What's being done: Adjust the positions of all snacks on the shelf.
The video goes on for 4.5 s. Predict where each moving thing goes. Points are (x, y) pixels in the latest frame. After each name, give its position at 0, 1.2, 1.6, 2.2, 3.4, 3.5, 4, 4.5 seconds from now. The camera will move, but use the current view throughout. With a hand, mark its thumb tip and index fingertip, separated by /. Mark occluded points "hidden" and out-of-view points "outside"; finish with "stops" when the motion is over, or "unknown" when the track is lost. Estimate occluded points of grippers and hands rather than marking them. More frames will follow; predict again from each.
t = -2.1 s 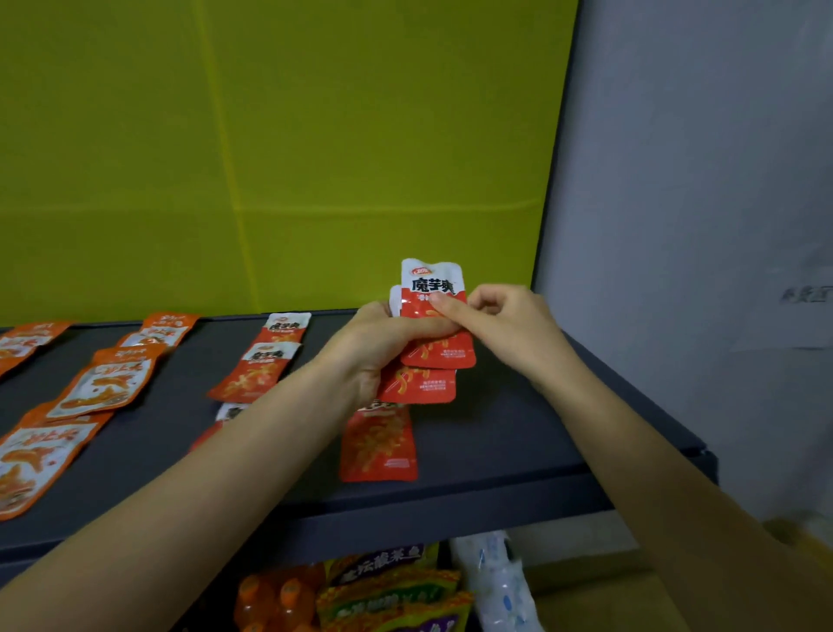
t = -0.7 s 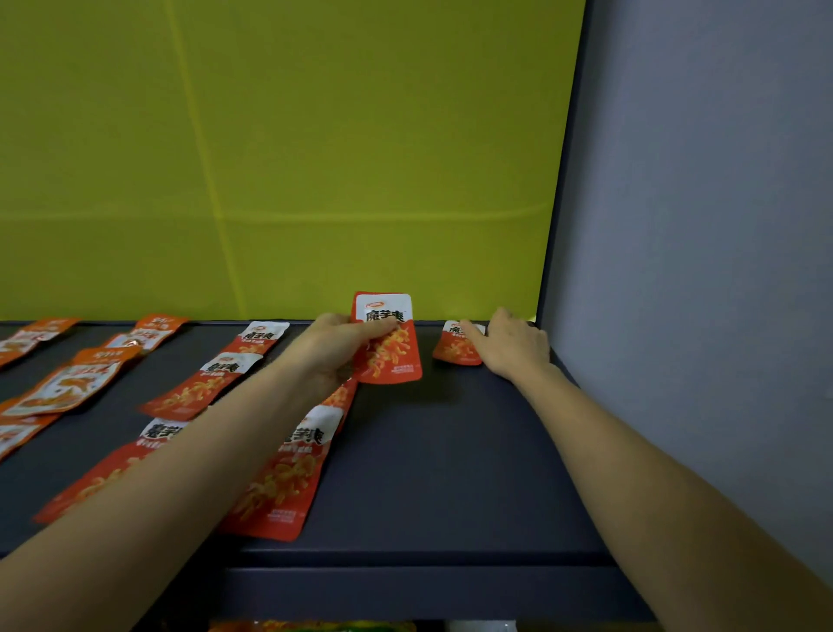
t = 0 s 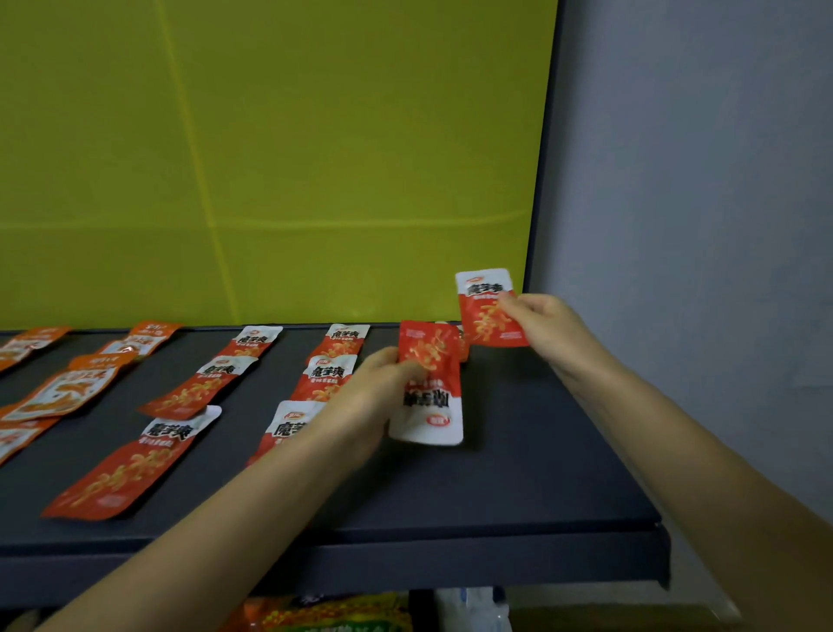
red and white konjac snack packet: (491, 309) (452, 381) (449, 370) stops
red and white konjac snack packet: (428, 382) (384, 406) (449, 422) (467, 429) (460, 446) stops
left hand: (427, 371)/(437, 369) (381, 416)/(380, 400) (440, 414)/(443, 386) (463, 438)/(441, 397) (455, 359)/(419, 348) (454, 364)/(420, 342) (431, 376)/(425, 372) (443, 397)/(436, 380)
right hand: (493, 289)/(487, 324) (461, 347)/(494, 365) (453, 408)/(454, 397) (466, 424)/(486, 445) (460, 361)/(457, 340) (457, 362)/(456, 339) (488, 379)/(487, 350) (479, 416)/(463, 370)

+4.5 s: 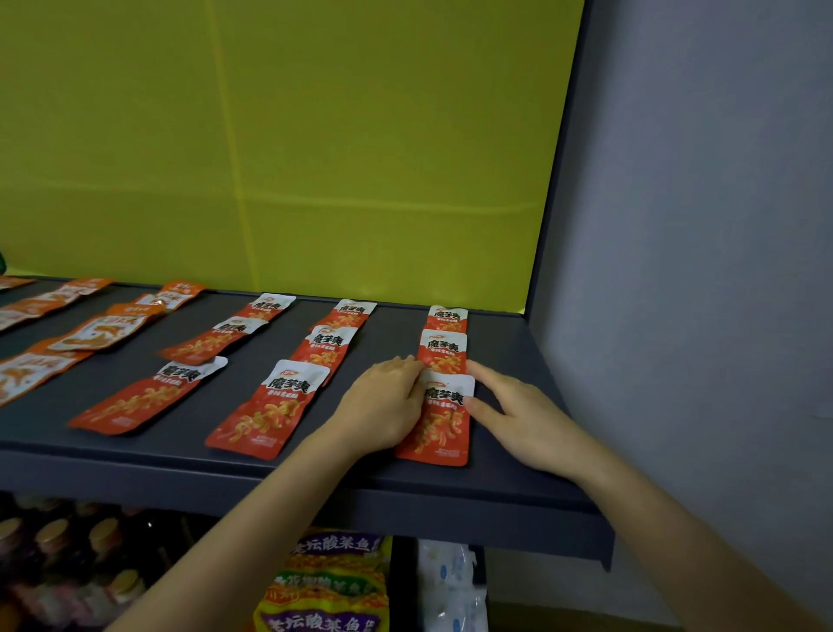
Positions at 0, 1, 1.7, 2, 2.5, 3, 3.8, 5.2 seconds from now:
red and white konjac snack packet: (440, 418) (467, 414) stops
left hand: (427, 371)/(426, 357) (282, 377)/(289, 372) (196, 336)/(218, 315) (151, 347)/(162, 332) (161, 358)/(180, 343) (129, 343)/(154, 327) (46, 346)/(72, 334) (91, 313)/(104, 306)
right hand: (456, 392)/(449, 349) (299, 371)/(315, 343) (259, 354)/(277, 320) (149, 358)/(180, 339) (161, 368)/(200, 335) (167, 359)/(203, 330) (54, 342)/(93, 330) (110, 319)/(145, 307)

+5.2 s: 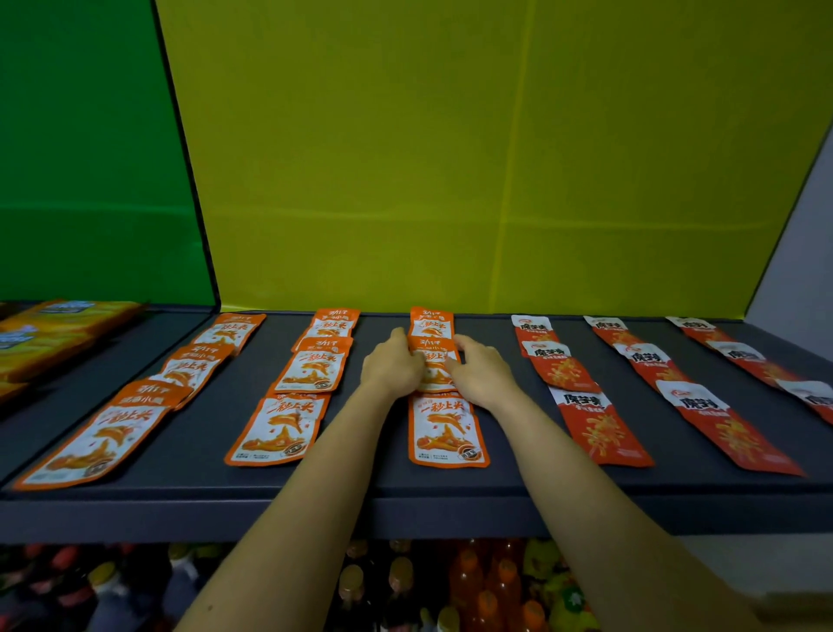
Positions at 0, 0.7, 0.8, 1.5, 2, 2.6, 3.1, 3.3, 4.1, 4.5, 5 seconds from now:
orange and white snack packet: (280, 429) (280, 429) (280, 429) (268, 431) (166, 453) (166, 453) (234, 433) (243, 434) (286, 431) stops
left hand: (418, 349)/(404, 339) (276, 351)/(267, 344) (284, 363)/(272, 355) (281, 371)/(287, 365) (124, 377)/(136, 357) (118, 377)/(137, 354) (244, 431)/(256, 402) (231, 437)/(262, 401) outside outside outside
right hand: (445, 353)/(450, 337) (336, 344)/(350, 334) (327, 360)/(344, 349) (315, 368)/(333, 347) (184, 363)/(206, 334) (174, 383)/(201, 346) (288, 425)/(313, 391) (283, 426)/(307, 394) (31, 400)/(53, 362) outside outside/(10, 354)

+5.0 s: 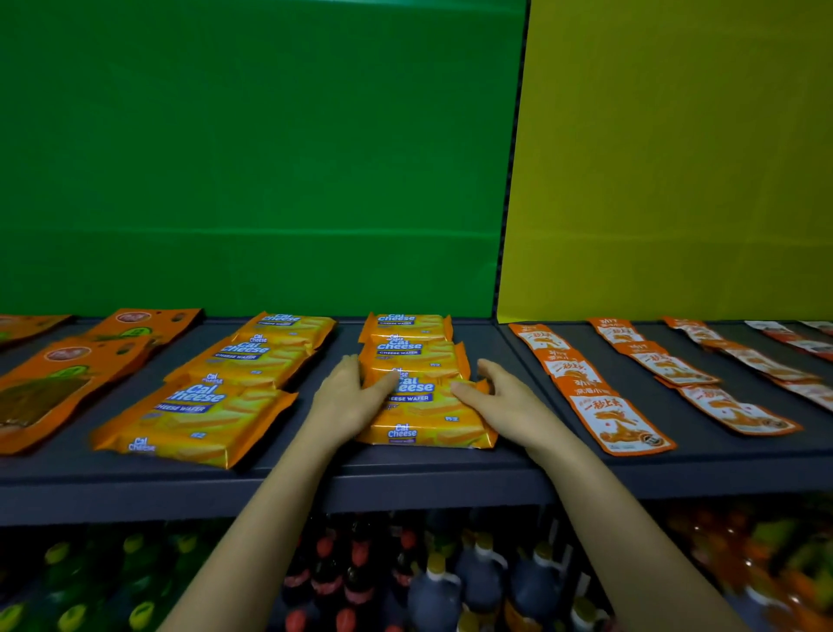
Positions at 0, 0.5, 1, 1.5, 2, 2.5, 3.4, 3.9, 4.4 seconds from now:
yellow Cal Cheese wafer pack: (195, 421) (195, 421) (195, 421) (195, 421) (195, 421) (195, 421) (230, 425) (238, 425) (238, 425)
yellow Cal Cheese wafer pack: (243, 361) (243, 361) (243, 361) (243, 361) (243, 361) (243, 361) (243, 361) (252, 362) (268, 362)
left hand: (397, 369)/(387, 370) (400, 356)/(370, 351) (393, 333)/(373, 325) (395, 334)/(379, 320) (387, 334)/(378, 325) (208, 332)/(211, 332) (194, 386)/(210, 364) (217, 344)/(208, 333) (243, 338)/(235, 330)
right hand: (450, 377)/(472, 357) (455, 360)/(471, 344) (453, 343)/(454, 335) (452, 344)/(450, 326) (458, 337)/(465, 324) (373, 329)/(362, 322) (271, 388)/(291, 361) (277, 346)/(290, 341) (294, 343)/(311, 329)

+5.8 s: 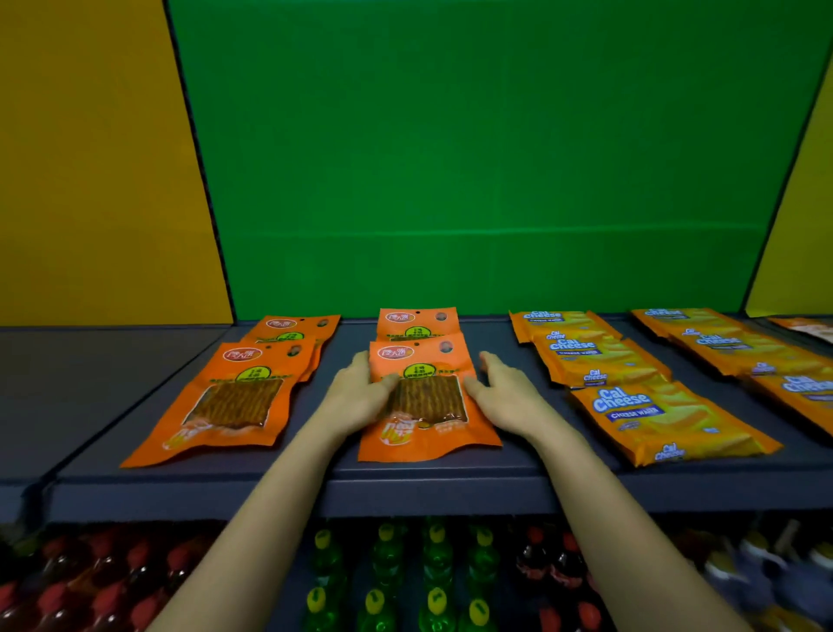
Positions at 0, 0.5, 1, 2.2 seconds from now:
orange spicy strip bag with window: (228, 401) (228, 401) (228, 401) (264, 404)
left hand: (397, 369)/(380, 354) (396, 367)/(381, 352) (374, 341)/(361, 316) (215, 367)/(223, 355)
right hand: (462, 372)/(475, 360) (457, 370)/(468, 343) (461, 355)/(466, 329) (291, 370)/(310, 346)

